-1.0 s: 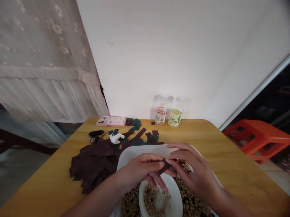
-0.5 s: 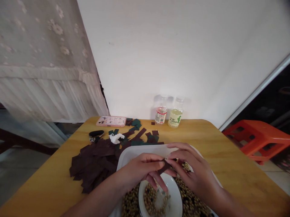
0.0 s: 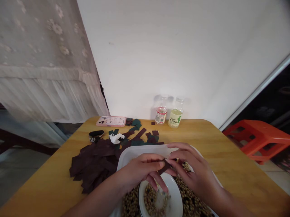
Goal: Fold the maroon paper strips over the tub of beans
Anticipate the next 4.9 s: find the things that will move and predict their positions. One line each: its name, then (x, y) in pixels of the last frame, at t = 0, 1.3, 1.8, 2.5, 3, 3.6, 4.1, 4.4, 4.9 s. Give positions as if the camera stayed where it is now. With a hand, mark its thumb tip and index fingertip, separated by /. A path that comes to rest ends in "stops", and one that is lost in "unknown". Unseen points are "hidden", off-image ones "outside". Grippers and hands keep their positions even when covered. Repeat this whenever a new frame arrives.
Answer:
left hand: (166, 163)/(172, 168) (168, 164)/(176, 168) (168, 164)/(176, 171) (166, 162)/(174, 166) (167, 161)/(174, 164) (166, 161)/(174, 166) (166, 161)/(175, 163) stops

